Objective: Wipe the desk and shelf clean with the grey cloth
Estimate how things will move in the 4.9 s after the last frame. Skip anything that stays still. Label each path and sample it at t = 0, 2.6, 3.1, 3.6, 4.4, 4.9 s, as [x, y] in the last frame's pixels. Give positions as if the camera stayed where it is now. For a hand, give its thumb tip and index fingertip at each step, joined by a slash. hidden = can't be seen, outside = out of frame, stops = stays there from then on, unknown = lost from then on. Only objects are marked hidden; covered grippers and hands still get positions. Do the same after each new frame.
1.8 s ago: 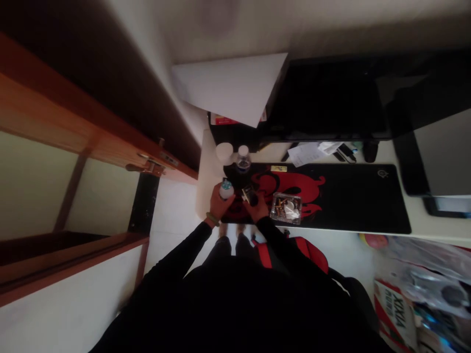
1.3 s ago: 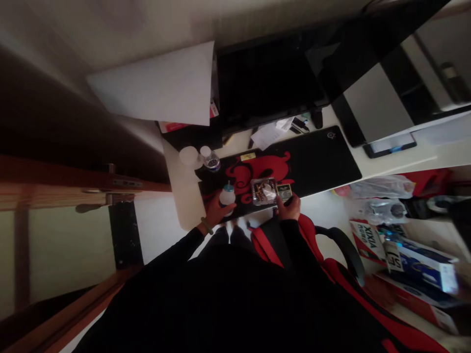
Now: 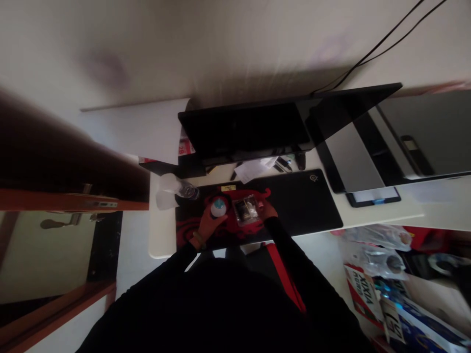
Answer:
small white bottle with blue label: [219, 208] [221, 206] [220, 209] [220, 209] [217, 217] [183, 257]
dark cigarette pack: [242, 211] [242, 211] [242, 211] [242, 211] [242, 211] [216, 240]
square glass ashtray: [246, 210] [246, 210] [246, 210] [246, 210] [234, 225] [226, 236]
white tissue: [269, 162] hidden hidden [256, 205] [239, 224] [227, 237]
left hand: [226, 215]/[217, 203] [230, 212]/[220, 203] [229, 214]/[218, 205] [229, 216]/[218, 205] [226, 222]/[214, 211] [198, 262]/[187, 247]

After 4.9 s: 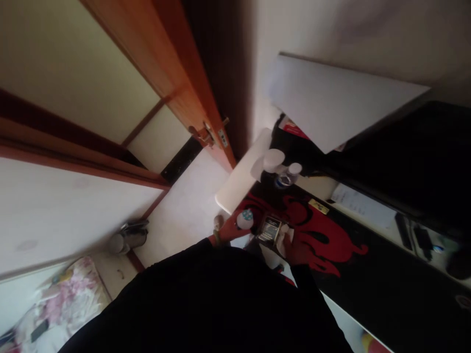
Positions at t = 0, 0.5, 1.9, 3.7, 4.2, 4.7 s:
small white bottle with blue label: [245, 219] [175, 210] [62, 283] [118, 258] stops
dark cigarette pack: [269, 230] [201, 208] [88, 262] hidden [123, 247] hidden
square glass ashtray: [274, 233] [197, 208] [72, 264] hidden [116, 247] [112, 248]
white tissue: [285, 238] [213, 209] [88, 253] hidden hidden hidden
left hand: [252, 233]/[248, 213] [175, 222]/[181, 206] [56, 281]/[72, 275] [114, 256]/[120, 254] stops
right hand: [284, 230]/[282, 236] [209, 206]/[213, 209] [80, 255]/[94, 249] unknown

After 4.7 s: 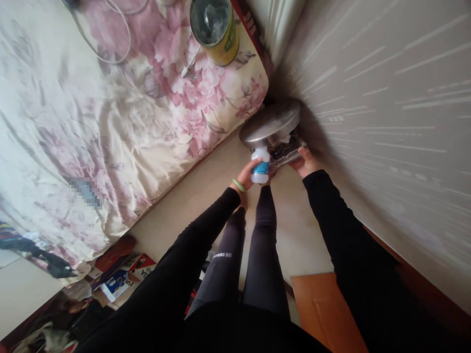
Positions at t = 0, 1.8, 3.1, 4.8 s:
small white bottle with blue label: [260, 167] [273, 166] outside outside
square glass ashtray: [286, 155] [295, 199] outside outside
left hand: [262, 155]/[266, 156] [278, 176]/[271, 169] outside outside
right hand: [291, 140]/[288, 141] [318, 198]/[306, 193] outside outside

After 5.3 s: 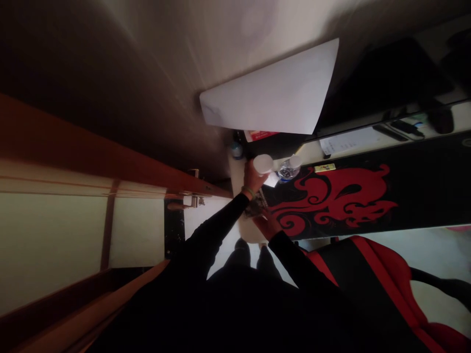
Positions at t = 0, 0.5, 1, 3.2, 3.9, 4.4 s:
square glass ashtray: [255, 205] [249, 187] [257, 178] hidden hidden hidden
white cylindrical container: [262, 168] [232, 168] [242, 168] hidden hidden hidden
left hand: [268, 174]/[256, 159] [243, 173]/[225, 158] [251, 174]/[235, 158] outside outside outside
right hand: [258, 210]/[261, 208] [249, 189]/[252, 187] [267, 187]/[276, 183] outside outside outside

